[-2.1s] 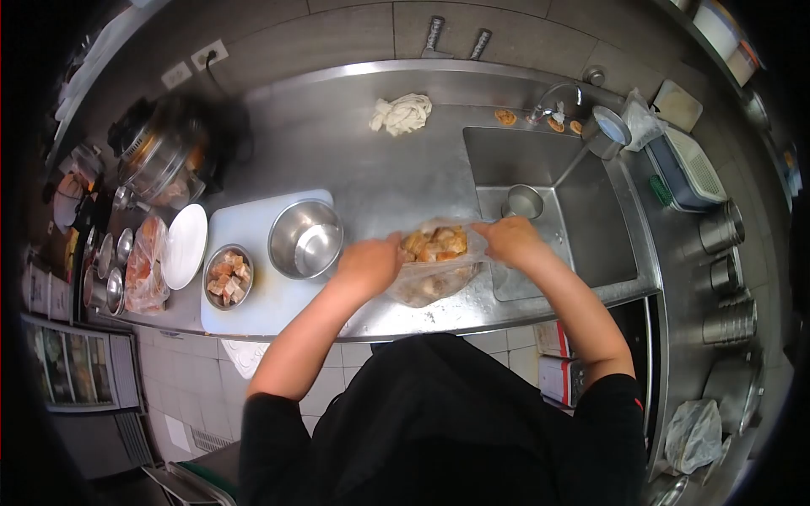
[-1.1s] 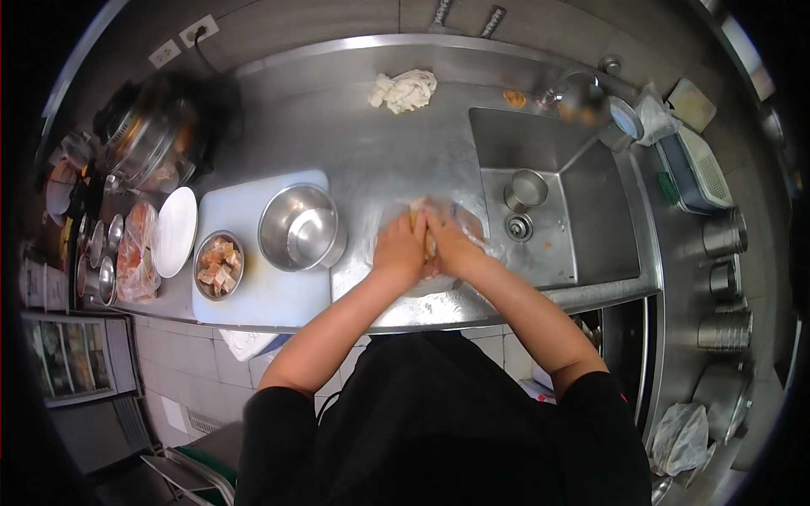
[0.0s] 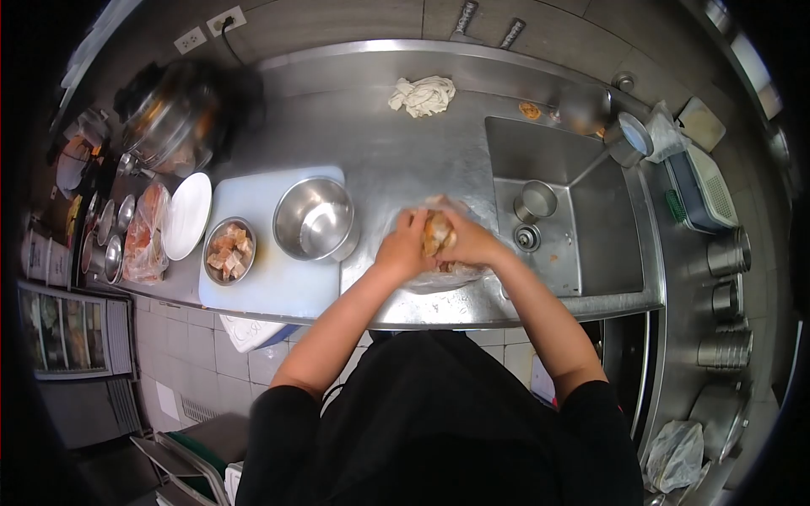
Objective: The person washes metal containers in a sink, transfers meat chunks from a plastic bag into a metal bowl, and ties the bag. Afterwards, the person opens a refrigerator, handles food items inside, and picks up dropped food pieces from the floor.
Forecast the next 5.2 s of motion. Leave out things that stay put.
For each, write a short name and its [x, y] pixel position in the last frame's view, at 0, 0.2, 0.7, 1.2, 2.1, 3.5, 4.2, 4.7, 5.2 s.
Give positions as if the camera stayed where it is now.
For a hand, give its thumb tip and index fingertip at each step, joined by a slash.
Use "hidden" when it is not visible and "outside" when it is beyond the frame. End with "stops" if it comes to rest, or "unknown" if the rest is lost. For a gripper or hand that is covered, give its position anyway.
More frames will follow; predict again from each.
clear plastic bag of meat chunks: [440, 253] [440, 253] [440, 253] [440, 253] [440, 253] [440, 253] [439, 238] [429, 233] [440, 237]
deep steel bowl: [315, 219] [315, 219] [315, 219] [315, 219] [315, 219] [358, 186] [376, 168] stops
handful of meat chunks: [437, 234] [438, 227] [431, 238] [431, 240] [440, 232] [378, 170] stops
left hand: [435, 258]/[422, 204] [438, 254]/[427, 201] [437, 257]/[420, 209] [440, 272]/[414, 213] [434, 264]/[419, 203] [323, 180]/[318, 181] [410, 220]/[398, 225] [376, 205]/[374, 215] [438, 234]/[432, 209]
right hand: [439, 254]/[436, 207] [436, 241]/[433, 205] [423, 213]/[430, 208] [422, 211]/[430, 208] [429, 205]/[433, 201] [456, 210]/[460, 193] [469, 187]/[467, 190] [489, 190]/[481, 185] [474, 214]/[463, 194]

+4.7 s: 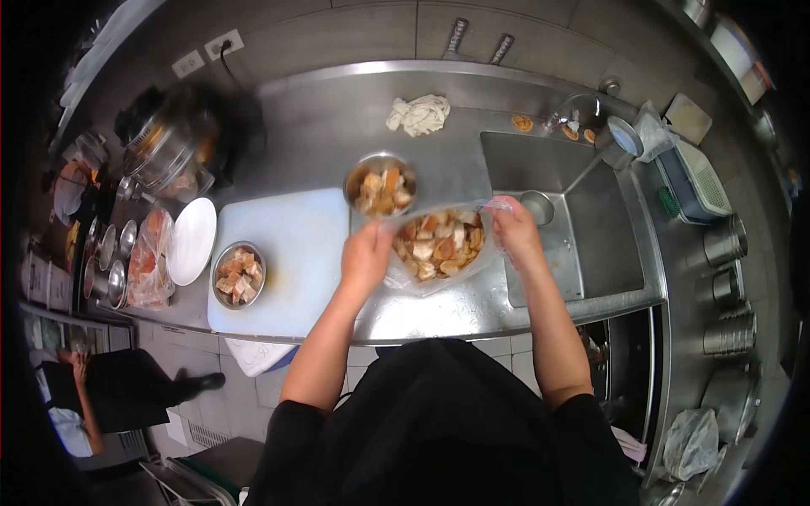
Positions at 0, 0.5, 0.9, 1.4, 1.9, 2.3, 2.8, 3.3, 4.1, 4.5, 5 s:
handful of meat chunks: hidden hidden hidden hidden hidden hidden [445, 253] [438, 258] [432, 251] [427, 251] [435, 255]
left hand: [388, 224]/[386, 234] [450, 248]/[443, 225] [450, 278]/[424, 241] [447, 276]/[429, 231] [457, 272]/[440, 242] [453, 272]/[433, 232] [446, 274]/[438, 251] [449, 273]/[431, 234] [452, 271]/[422, 234] [447, 271]/[418, 234] [443, 261]/[417, 217]
right hand: [493, 204]/[486, 199] [484, 227]/[472, 208] [445, 235]/[448, 223] [465, 249]/[468, 239] [458, 267]/[461, 245] [458, 255]/[458, 242] [449, 268]/[446, 249] [435, 241]/[445, 246] [429, 239]/[438, 238] [422, 242]/[434, 242] [430, 224]/[425, 229]

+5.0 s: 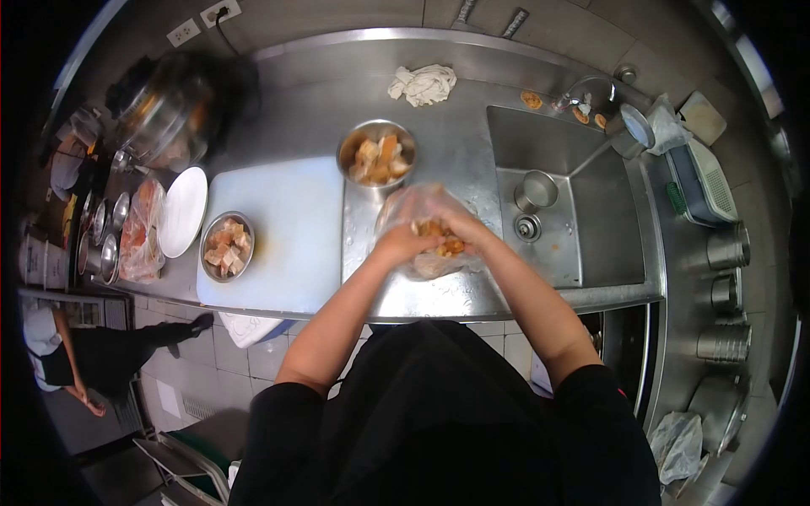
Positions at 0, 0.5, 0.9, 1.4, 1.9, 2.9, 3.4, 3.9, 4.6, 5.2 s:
clear plastic bag of meat chunks: [434, 235] [434, 235] [434, 235] [434, 235] [434, 235] [434, 235] [434, 235] [430, 247] [436, 242] [415, 242]
handful of meat chunks: [430, 231] [433, 219] [415, 167] [375, 165] stops
left hand: [439, 238]/[414, 190] [441, 235]/[425, 187] [424, 188]/[397, 122] [375, 122]/[364, 107] [384, 159]/[379, 135] [350, 159]/[343, 134] [405, 163]/[396, 144] [390, 233]/[376, 243] [381, 261]/[376, 254] [201, 264]/[209, 272]
right hand: [427, 198]/[422, 203] [432, 197]/[427, 198] [416, 136]/[412, 134] [397, 110]/[409, 104] [464, 206]/[471, 189] [388, 154]/[393, 157] [450, 161]/[449, 160] [488, 225]/[483, 235] [506, 200]/[497, 214] [369, 169]/[369, 155]

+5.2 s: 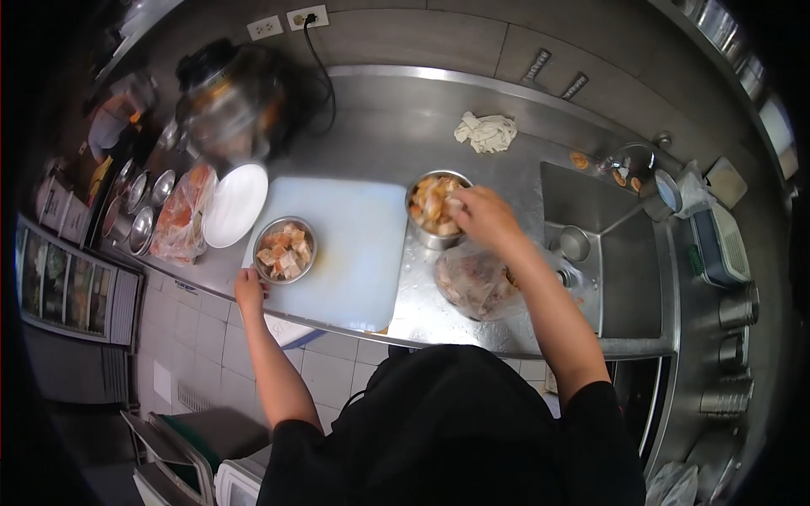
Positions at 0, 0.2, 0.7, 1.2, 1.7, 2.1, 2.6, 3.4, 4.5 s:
clear plastic bag of meat chunks: [477, 281] [477, 281] [477, 281] [477, 281] [477, 281] [504, 272] [505, 289] [541, 284] [578, 270]
small steel bowl of meat chunks: [285, 250] [284, 250] [286, 248] [308, 230] [450, 197] stops
left hand: [252, 261]/[258, 270] [258, 260]/[264, 269] [263, 262]/[267, 268] [277, 239]/[279, 250] [418, 173]/[409, 188] [504, 257]/[496, 243] [518, 262]/[513, 255] [539, 274]/[546, 258] [601, 267]/[601, 262]
right hand: [456, 206]/[456, 194] [453, 213]/[454, 204] [437, 215]/[434, 209] [466, 214]/[462, 210] [545, 229]/[548, 211] [553, 254]/[554, 252] [513, 275]/[513, 259] [457, 307]/[457, 305] [521, 330]/[515, 309]

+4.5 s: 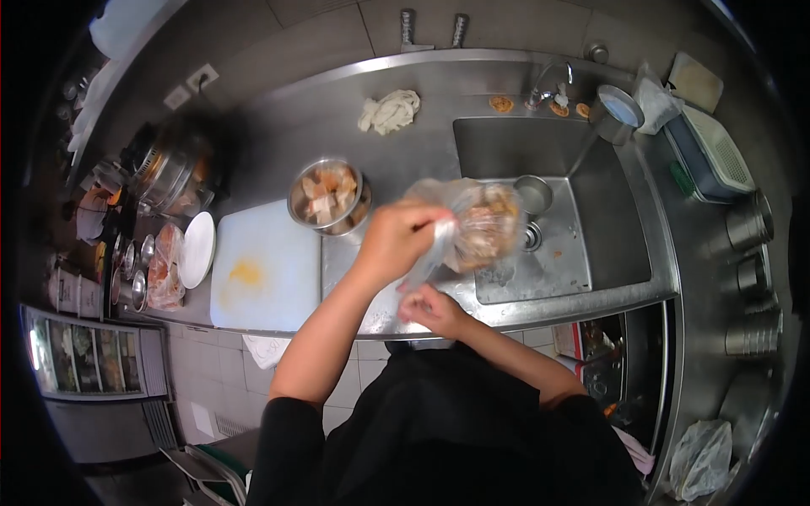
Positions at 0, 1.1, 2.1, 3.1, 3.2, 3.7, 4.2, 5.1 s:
clear plastic bag of meat chunks: [478, 228] [380, 270] [381, 262] [378, 266] [379, 266] [380, 265] [380, 278] [364, 285]
left hand: [443, 223]/[448, 217] [360, 270]/[368, 265] [368, 271]/[375, 270] [368, 279]/[370, 282] [372, 277]/[374, 281] [375, 280]/[383, 279] [371, 284]/[371, 271] [359, 284]/[355, 286]
right hand: [405, 310]/[398, 289] [358, 276]/[365, 272] [377, 267]/[383, 264] [383, 275]/[386, 272] [385, 273]/[387, 270] [383, 279]/[390, 282] [374, 272]/[375, 274] [521, 152]/[525, 142]

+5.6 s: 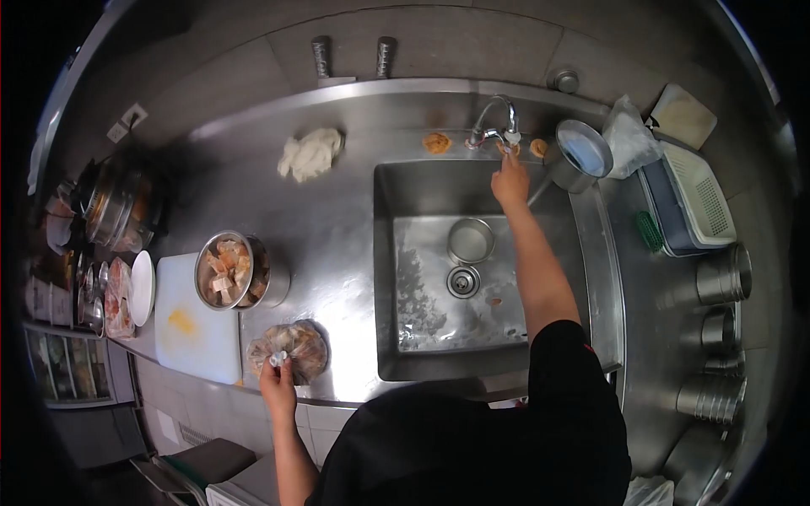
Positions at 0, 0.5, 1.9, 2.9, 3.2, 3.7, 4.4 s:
clear plastic bag of meat chunks: [289, 352] [292, 352] [291, 355] [222, 419] [242, 455] [314, 493] [232, 483]
deep steel bowl: [257, 275] [257, 275] [257, 275] [258, 275] [255, 275] [244, 271] [175, 404]
small steel bowl of meat chunks: [227, 269] [227, 269] [227, 269] [237, 257] [242, 255] [236, 244] [160, 394]
chrome gooseneck faucet: [494, 118] [495, 121] [490, 118] [456, 153] [456, 153] hidden hidden
left hand: [286, 357]/[284, 357] [288, 356]/[286, 356] [290, 360]/[287, 359] [212, 421]/[213, 421] [240, 460]/[241, 461] [305, 496]/[309, 500] [228, 484]/[234, 486]
right hand: [497, 169]/[503, 151] [483, 161]/[483, 164] [509, 125]/[504, 124] [264, 259]/[271, 253] [255, 258]/[263, 252] [241, 241]/[248, 232] [153, 388]/[155, 378]

